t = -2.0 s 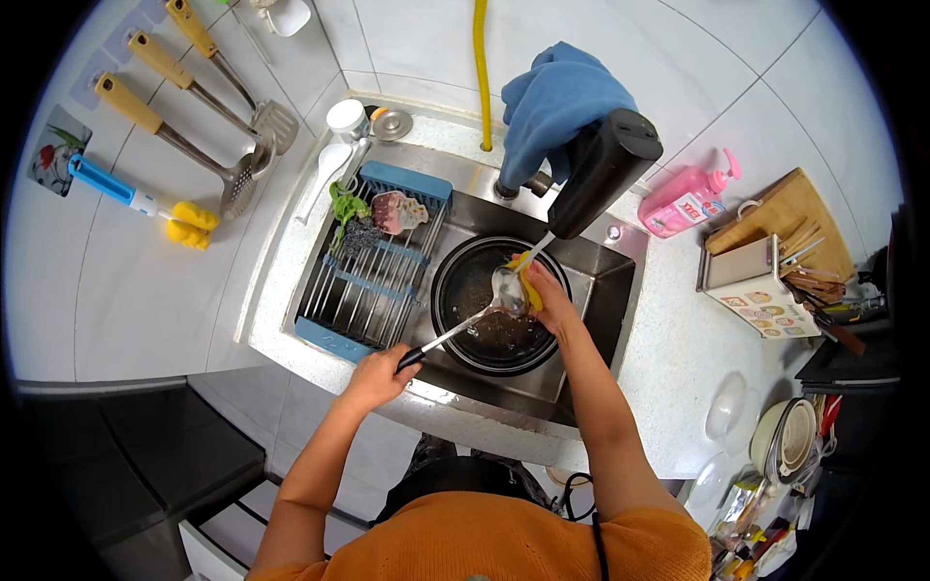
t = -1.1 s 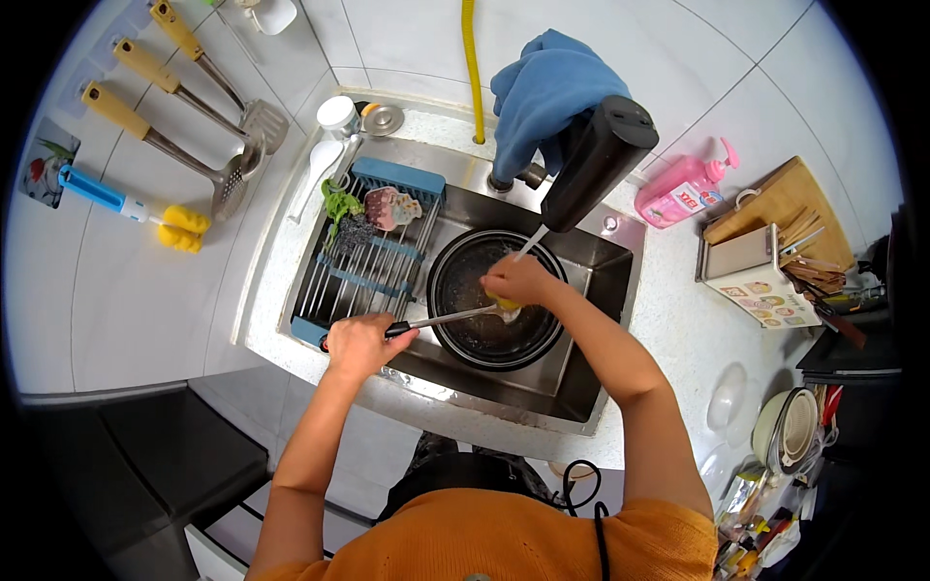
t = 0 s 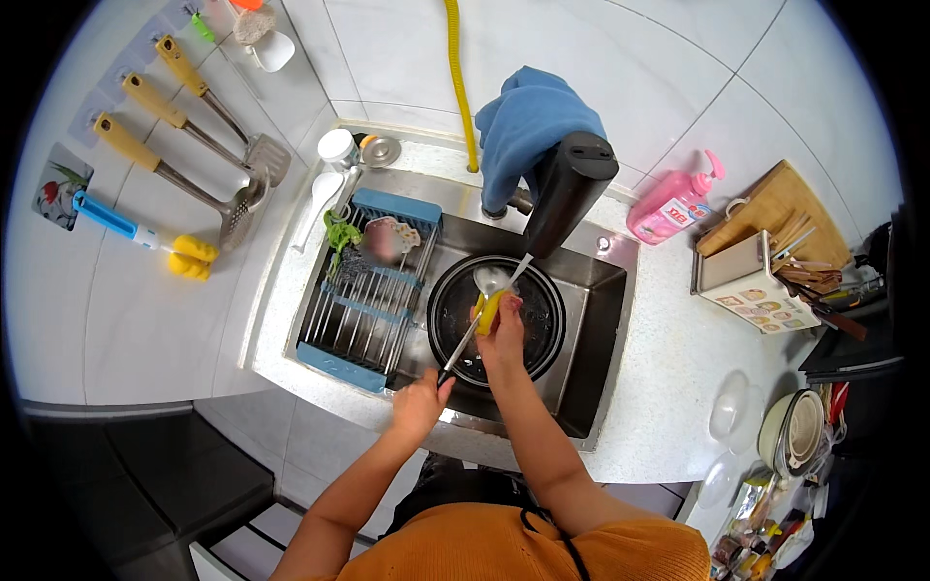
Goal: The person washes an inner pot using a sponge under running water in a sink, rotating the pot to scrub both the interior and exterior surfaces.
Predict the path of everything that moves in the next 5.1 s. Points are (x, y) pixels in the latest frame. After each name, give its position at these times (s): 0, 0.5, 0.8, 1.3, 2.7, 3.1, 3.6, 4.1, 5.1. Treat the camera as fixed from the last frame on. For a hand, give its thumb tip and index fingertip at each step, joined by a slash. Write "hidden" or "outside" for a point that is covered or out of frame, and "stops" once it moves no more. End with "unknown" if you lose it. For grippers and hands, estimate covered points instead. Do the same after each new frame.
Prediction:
steel ladle with black handle: (466, 338) (473, 343) (461, 354) (461, 340) (456, 342) (405, 326) (359, 346) (307, 252) (184, 223)
yellow and pink sponge: (488, 311) (471, 325) (481, 322) (551, 303) (468, 319) (508, 325) hidden hidden hidden
left hand: (452, 381)/(431, 384) (461, 381)/(444, 378) (442, 375)/(461, 399) (442, 384)/(428, 382) (449, 376)/(437, 366) (378, 378)/(368, 359) (348, 345)/(347, 344) (265, 325)/(242, 301) (259, 367)/(257, 365)
right hand: (507, 296)/(500, 292) (481, 309)/(477, 317) (479, 309)/(483, 315) (564, 289)/(556, 296) (465, 308)/(463, 307) (499, 329)/(513, 304) (408, 342)/(390, 313) (356, 270)/(352, 261) (210, 244)/(211, 227)

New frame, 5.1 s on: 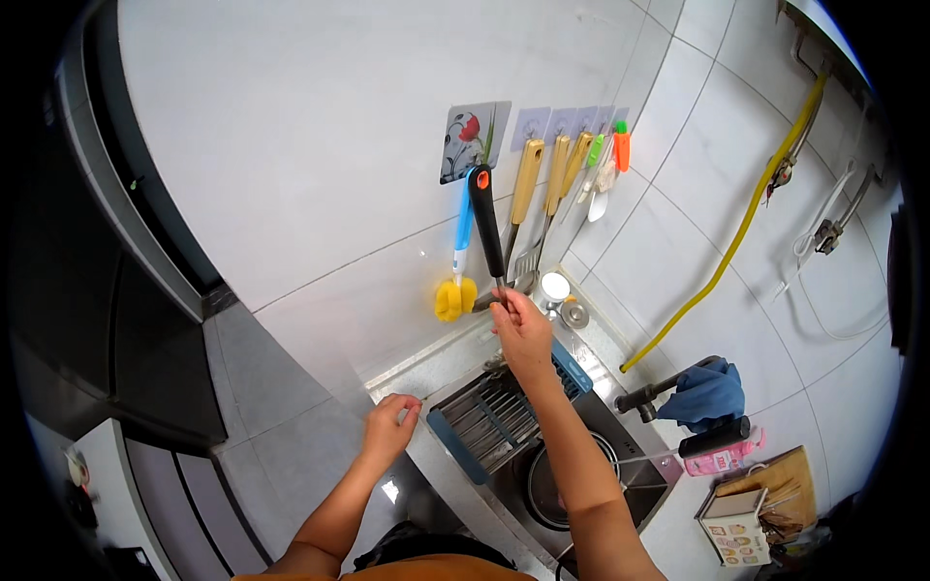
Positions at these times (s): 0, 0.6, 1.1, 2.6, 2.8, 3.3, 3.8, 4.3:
steel ladle with black handle: (498, 279) (515, 276) (509, 281) (466, 270) stops
yellow and pink sponge: hidden hidden hidden hidden (586, 479) (539, 498) (524, 495) (568, 482)
left hand: (417, 408)/(415, 405) (419, 420)/(418, 417) (418, 426)/(417, 421) (452, 447)/(454, 443) (513, 476)/(512, 465) (512, 466)/(510, 470) (515, 458)/(514, 471) (517, 466)/(517, 453)
right hand: (495, 309)/(499, 295) (516, 297)/(516, 283) (516, 291)/(497, 303) (569, 420)/(570, 417) (570, 485)/(579, 475) (537, 499)/(541, 497) (524, 506)/(525, 486) (568, 499)/(568, 479)

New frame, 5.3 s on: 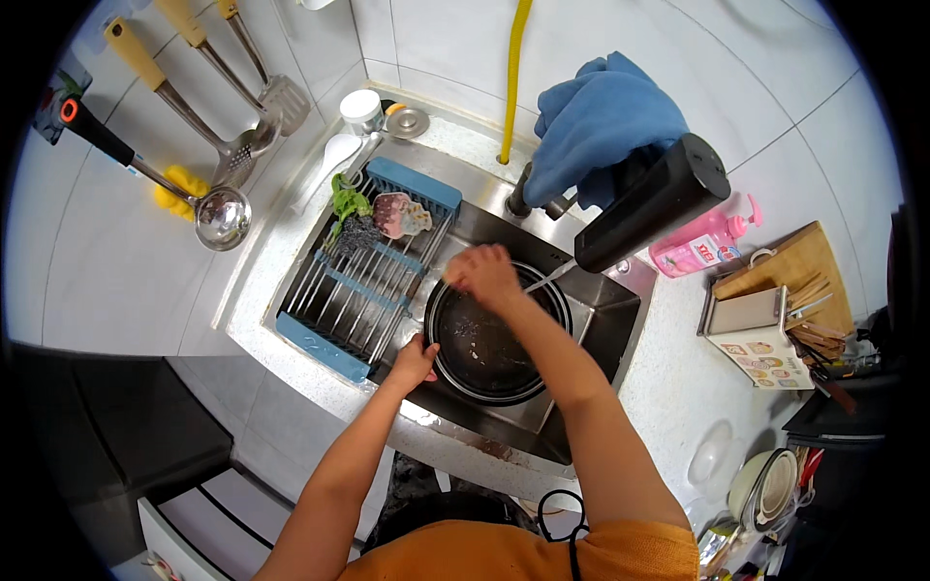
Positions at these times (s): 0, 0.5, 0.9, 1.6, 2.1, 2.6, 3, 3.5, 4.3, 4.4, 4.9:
yellow and pink sponge: (455, 273) (558, 337) (565, 346) (546, 376) (533, 397) (574, 333) (570, 330) (565, 326) (556, 372) (568, 345) (554, 283)
left hand: (437, 346)/(429, 342) (437, 344)/(432, 345) (448, 359)/(439, 363) (467, 293)/(454, 289) (467, 293)/(451, 291) (453, 335)/(432, 322) (473, 291)/(459, 277) (458, 295)/(443, 291) (446, 337)/(430, 344) (448, 339)/(431, 337) (453, 307)/(436, 302)
right hand: (467, 283)/(459, 268) (559, 333)/(571, 336) (559, 349)/(573, 346) (555, 300)/(564, 283) (540, 384)/(551, 390) (571, 332)/(582, 321) (543, 290)/(542, 275) (561, 332)/(572, 322) (555, 358)/(570, 352) (561, 341)/(577, 330) (557, 297)/(564, 283)

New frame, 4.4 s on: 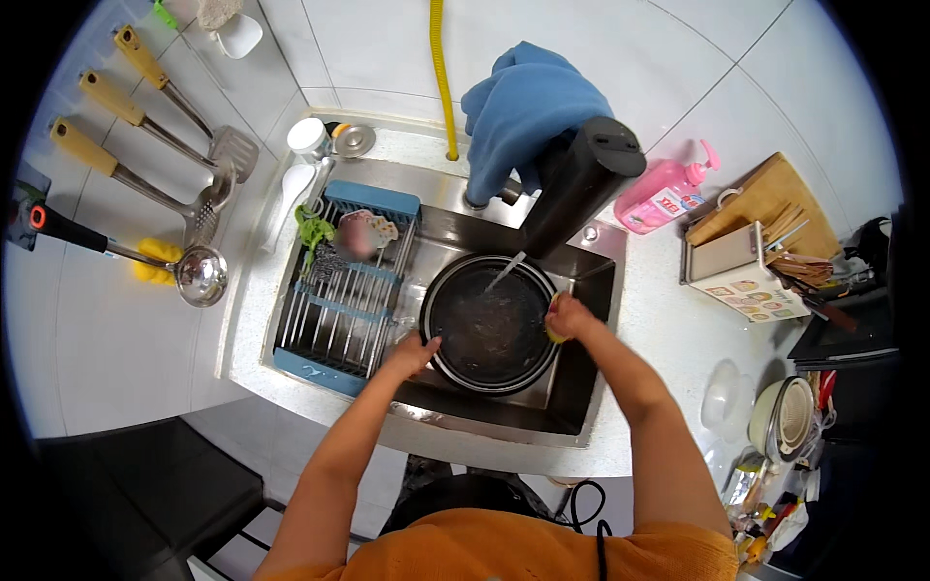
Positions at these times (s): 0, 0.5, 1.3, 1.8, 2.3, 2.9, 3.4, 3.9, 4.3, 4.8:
yellow and pink sponge: (555, 320) (528, 263) (525, 368) (535, 364) (527, 372) (495, 383) (523, 377) (482, 314) (477, 329) (493, 330)
black-lined inner pot: (490, 324) (491, 319) (482, 319) (491, 320) (492, 319) (445, 324) (482, 322) (467, 326) (477, 333) (479, 332)
left hand: (437, 339)/(422, 340) (435, 307)/(419, 305) (428, 338)/(421, 345) (437, 329)/(431, 332) (463, 316)/(462, 312) (483, 304)/(473, 313) (448, 329)/(442, 328) (420, 316)/(419, 320) (426, 333)/(428, 328) (428, 338)/(430, 333)
right hand: (547, 317)/(561, 303) (534, 276)/(538, 261) (522, 354)/(525, 353) (535, 352)/(543, 347) (525, 355)/(521, 361) (490, 364)/(485, 377) (521, 368)/(530, 358) (496, 326)/(488, 311) (478, 335)/(483, 329) (489, 336)/(491, 329)

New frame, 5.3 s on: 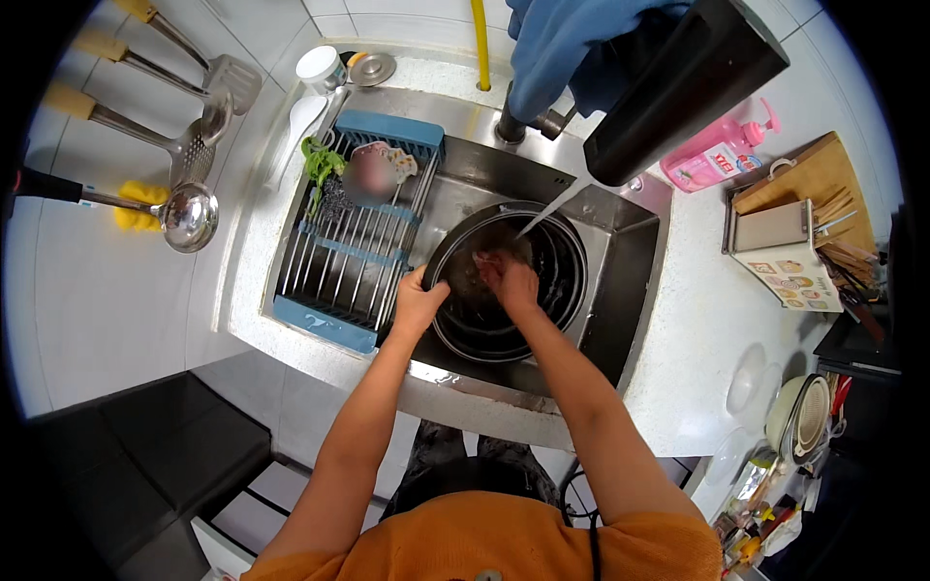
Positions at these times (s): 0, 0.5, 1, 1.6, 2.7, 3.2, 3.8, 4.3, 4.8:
yellow and pink sponge: (487, 266) (465, 259) (529, 295) (471, 322) (527, 326) (474, 327) (534, 277) (451, 299) (459, 313)
black-lined inner pot: (504, 280) (505, 282) (508, 284) (508, 284) (514, 288) (522, 293) (508, 283) stops
left hand: (443, 287)/(445, 283) (442, 284)/(444, 283) (446, 287)/(447, 283) (446, 283)/(450, 276) (457, 283)/(454, 286) (465, 286)/(456, 287) (450, 275)/(446, 281) (419, 258)/(420, 291) (423, 258)/(422, 292)
right hand: (478, 279)/(487, 269) (467, 254)/(467, 241) (523, 303)/(526, 298) (468, 319)/(466, 313) (531, 333)/(530, 330) (467, 319)/(465, 316) (527, 293)/(528, 287) (440, 294)/(438, 283) (447, 307)/(450, 309)

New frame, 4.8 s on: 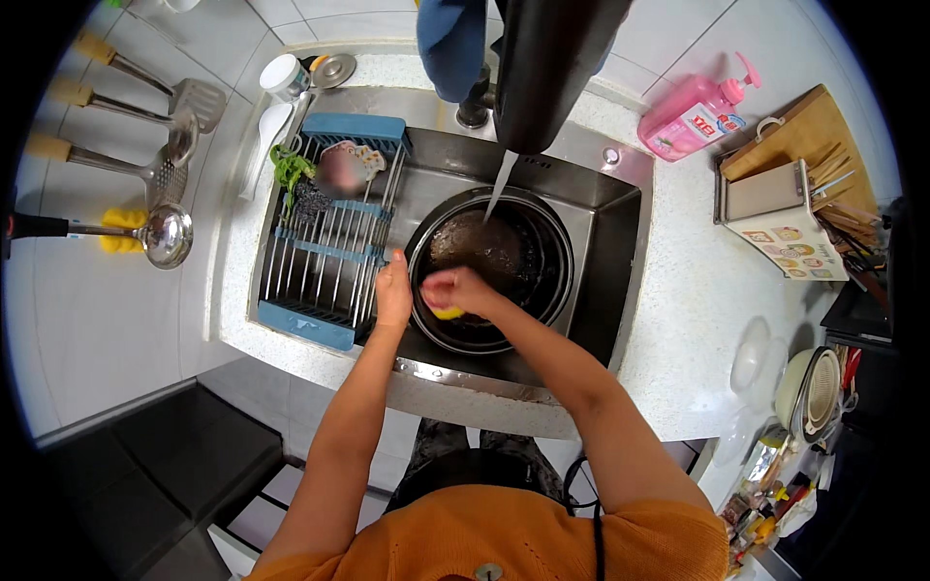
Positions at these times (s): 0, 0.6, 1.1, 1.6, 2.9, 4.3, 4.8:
yellow and pink sponge: (442, 302) (435, 286) (440, 300) (473, 310) (484, 298) (272, 196) (272, 196)
black-lined inner pot: (488, 270) (492, 268) (489, 267) (491, 270) (476, 271) (441, 286) (441, 286)
left hand: (396, 251)/(399, 284) (397, 252)/(398, 285) (398, 254)/(398, 287) (398, 253)/(400, 286) (412, 262)/(420, 271) (273, 321)/(281, 312) (275, 308)/(283, 301)
right hand: (429, 297)/(433, 299) (426, 286)/(427, 286) (437, 303)/(435, 302) (468, 310)/(471, 307) (494, 290)/(490, 281) (337, 185)/(327, 180) (325, 221)/(319, 216)

